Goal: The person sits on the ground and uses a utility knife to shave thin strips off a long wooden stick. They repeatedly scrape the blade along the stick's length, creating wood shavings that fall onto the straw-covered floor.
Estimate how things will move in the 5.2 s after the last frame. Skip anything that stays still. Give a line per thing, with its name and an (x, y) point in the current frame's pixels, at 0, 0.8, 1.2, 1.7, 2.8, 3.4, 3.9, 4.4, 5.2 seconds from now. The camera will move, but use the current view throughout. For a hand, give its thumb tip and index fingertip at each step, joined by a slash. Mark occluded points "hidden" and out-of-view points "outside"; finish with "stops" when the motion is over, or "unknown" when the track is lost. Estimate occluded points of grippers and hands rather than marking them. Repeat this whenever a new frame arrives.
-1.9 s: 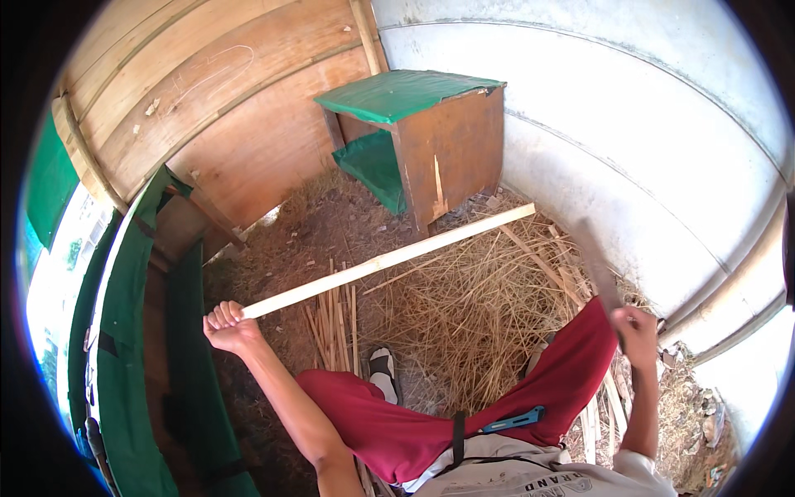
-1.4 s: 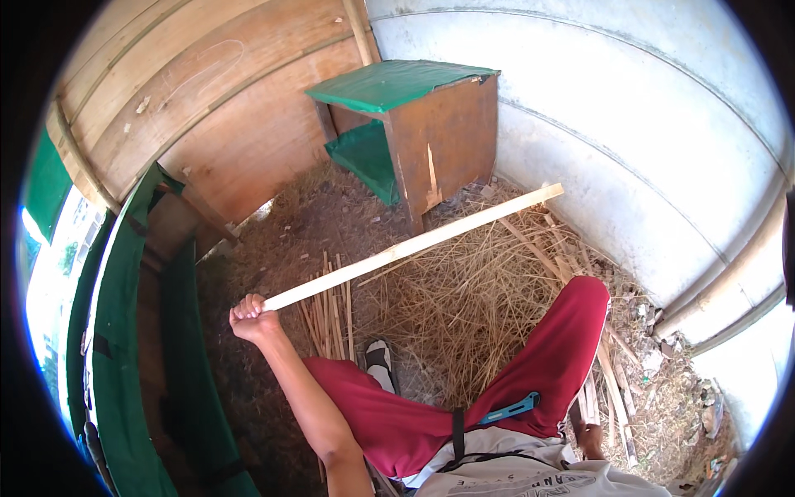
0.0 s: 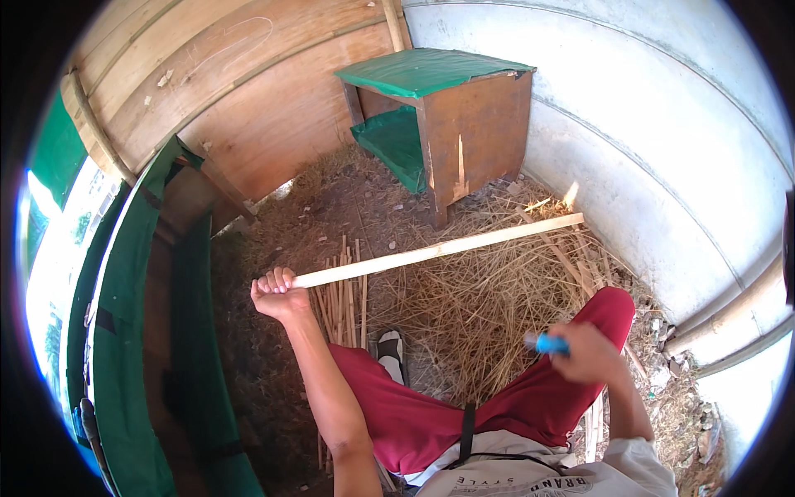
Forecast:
long flat bamboo stick: (429, 252) (449, 231) (456, 220) (478, 217) (448, 264) (449, 278) (448, 281) (449, 292) (444, 298)
blue utility knife: (554, 345) (510, 220) (543, 212) (546, 211) (497, 225) (487, 246) (468, 262) (472, 271) (470, 271)
left hand: (255, 279)/(266, 294) (281, 257)/(291, 269) (299, 245)/(318, 248) (311, 255)/(306, 258) (438, 280)/(455, 303) (442, 292)/(456, 313) (445, 294)/(455, 312) (447, 302)/(452, 321) (443, 304)/(446, 325)
right hand: (549, 354)/(552, 344) (494, 218)/(499, 220) (525, 201)/(525, 200) (529, 200)/(531, 198) (483, 228)/(491, 240) (481, 252)/(489, 254) (468, 265)/(480, 265) (464, 275)/(477, 275) (461, 276)/(470, 272)

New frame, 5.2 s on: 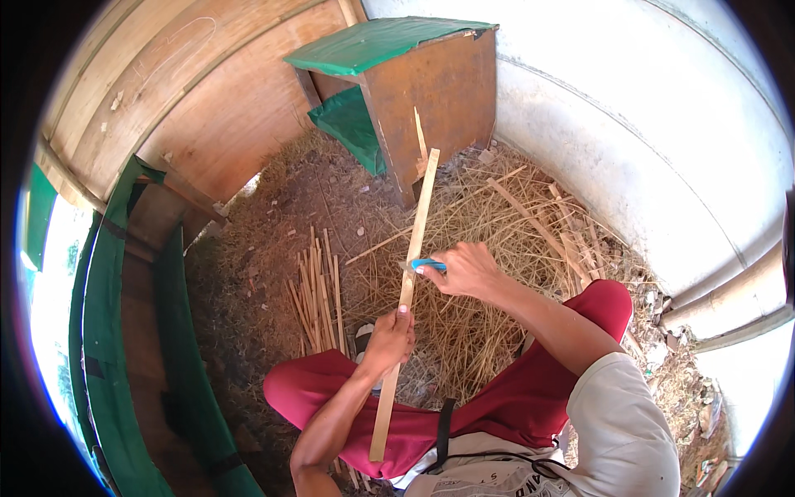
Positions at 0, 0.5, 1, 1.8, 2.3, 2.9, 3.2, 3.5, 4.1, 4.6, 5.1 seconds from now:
long flat bamboo stick: (406, 298) (413, 313) (414, 337) (405, 366) (363, 374) (405, 313) (405, 303) (400, 310) (406, 353) (405, 374) (384, 360)
blue utility knife: (432, 265) (452, 239) (456, 238) (458, 243) (542, 244) (448, 253) (440, 281) (435, 289) (452, 249) (510, 232) (457, 246)
left hand: (405, 305)/(411, 327) (418, 324)/(416, 345) (414, 363)/(412, 383) (400, 420)/(396, 437) (360, 449)/(357, 461) (412, 347)/(405, 365) (411, 328)/(413, 349) (402, 328)/(408, 350) (424, 393)/(401, 402) (405, 451)/(386, 461) (401, 399)/(388, 413)
right hand: (423, 271)/(435, 263) (443, 243)/(462, 247) (446, 244)/(469, 251) (449, 246)/(470, 250) (513, 234)/(530, 234) (443, 254)/(459, 267) (429, 287)/(449, 289) (424, 297)/(443, 295) (441, 256)/(456, 255) (498, 238)/(512, 245) (447, 252)/(475, 265)

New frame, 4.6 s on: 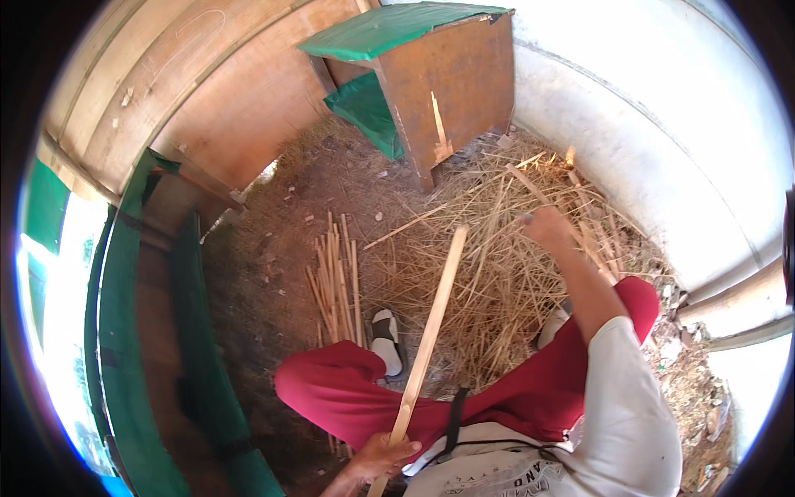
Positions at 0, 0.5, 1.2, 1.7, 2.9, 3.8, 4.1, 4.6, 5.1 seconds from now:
long flat bamboo stick: (422, 360) (402, 346) (420, 307) (415, 300) (409, 361) (428, 295) (429, 297) (424, 322) (435, 350)
blue utility knife: (532, 219) (478, 232) (456, 248) (445, 273) (526, 226) (470, 278) (461, 284) (457, 280) (490, 244)
left hand: (418, 438)/(398, 447) (417, 385)/(403, 399) (435, 331)/(429, 345) (435, 329)/(419, 338) (417, 428)/(397, 435) (436, 338)/(423, 350) (448, 342)/(427, 351) (429, 366)/(422, 362) (424, 419)/(411, 416)
right hand: (519, 224)/(533, 231) (467, 237)/(495, 251) (444, 253)/(468, 262) (431, 279)/(455, 280) (518, 218)/(536, 224) (460, 285)/(471, 286) (451, 293)/(464, 290) (446, 290)/(462, 284) (482, 247)/(502, 256)

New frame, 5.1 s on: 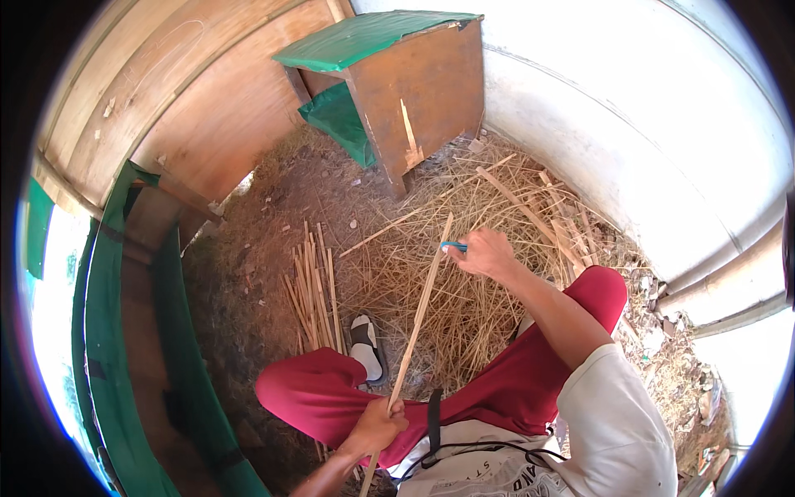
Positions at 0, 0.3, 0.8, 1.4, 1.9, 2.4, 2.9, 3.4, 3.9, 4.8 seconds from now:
long flat bamboo stick: (409, 352) (412, 361) (383, 330) (416, 297) (397, 303) (402, 313) (404, 353) (392, 364) (401, 314) (398, 302)
blue utility knife: (457, 246) (504, 226) (456, 214) (462, 208) (426, 280) (429, 278) (452, 250) (477, 230) (469, 205) (429, 282)
left hand: (403, 420)/(391, 418) (391, 453)/(377, 451) (396, 405)/(386, 407) (425, 370)/(407, 376) (416, 345)/(398, 364) (408, 353)/(401, 353) (402, 413)/(395, 414) (390, 447)/(368, 445) (407, 399)/(381, 396) (403, 355)/(394, 360)
right hand: (449, 250)/(470, 257) (487, 227)/(506, 235) (440, 225)/(460, 239) (436, 214)/(437, 225) (436, 285)/(446, 283) (441, 276)/(448, 279) (464, 248)/(468, 250) (485, 236)/(489, 236) (460, 210)/(479, 225) (431, 288)/(445, 287)

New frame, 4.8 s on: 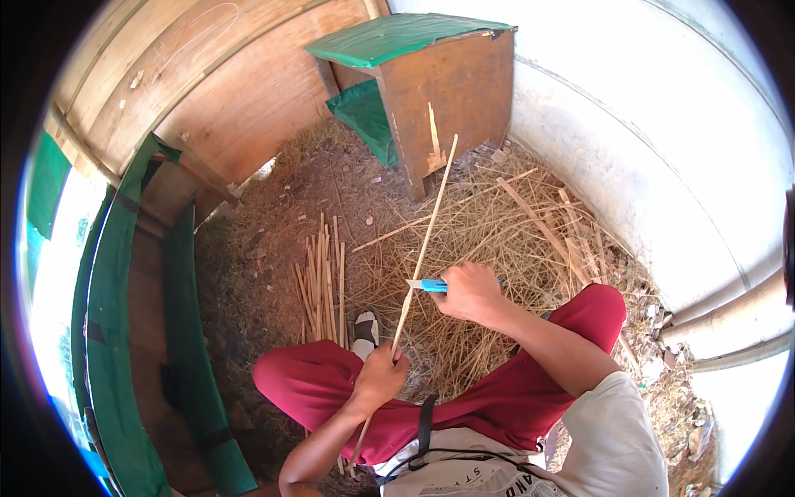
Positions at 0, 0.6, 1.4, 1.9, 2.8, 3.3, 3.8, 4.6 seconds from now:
long flat bamboo stick: (406, 302) (407, 315) (418, 383) (406, 344) (408, 316) (416, 378) (403, 351) (417, 290)
blue utility knife: (439, 286) (439, 284) (506, 248) (468, 242) (438, 284) (487, 246) (471, 245) (457, 274)
left hand: (404, 355)/(395, 359) (404, 363)/(398, 362) (382, 454)/(371, 456) (400, 397)/(387, 401) (420, 355)/(408, 354) (405, 433)/(393, 435) (400, 408)/(385, 412) (427, 330)/(414, 333)
right hand: (440, 292)/(453, 293) (452, 283)/(457, 286) (508, 252)/(510, 252) (468, 250)/(477, 255) (453, 283)/(458, 285) (493, 247)/(496, 249) (474, 253)/(484, 254) (459, 278)/(473, 281)

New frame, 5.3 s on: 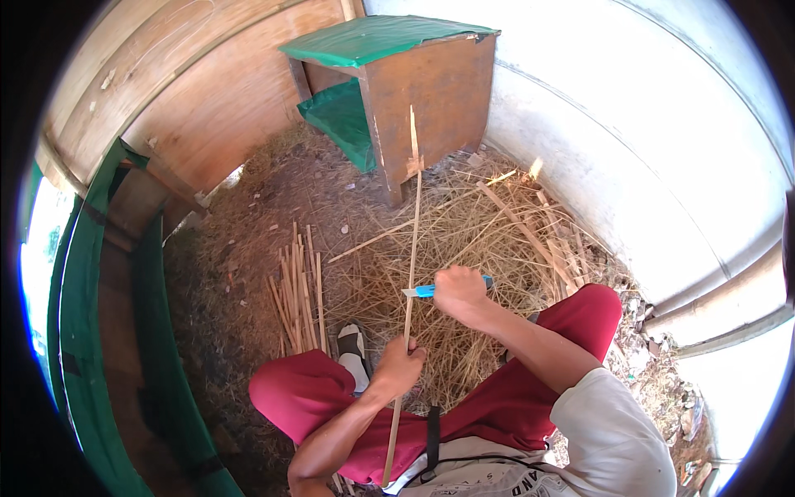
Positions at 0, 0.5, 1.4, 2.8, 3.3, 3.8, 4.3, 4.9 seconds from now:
long flat bamboo stick: (407, 326) (410, 307) (421, 314) (431, 301) (433, 301) (430, 308) (429, 311) (424, 313)
blue utility knife: (434, 290) (443, 298) (440, 297) (443, 279) (444, 277) (442, 279) (441, 279) (439, 284)
left hand: (423, 350)/(413, 355) (417, 355)/(408, 360) (430, 353)/(420, 355) (441, 350)/(425, 350) stops
right hand: (444, 290)/(448, 290) (457, 301)/(465, 300) (452, 299)/(460, 300) (422, 290)/(434, 303) (424, 288)/(436, 301) (422, 290)/(436, 302) (421, 290)/(437, 304) (420, 298)/(439, 308)

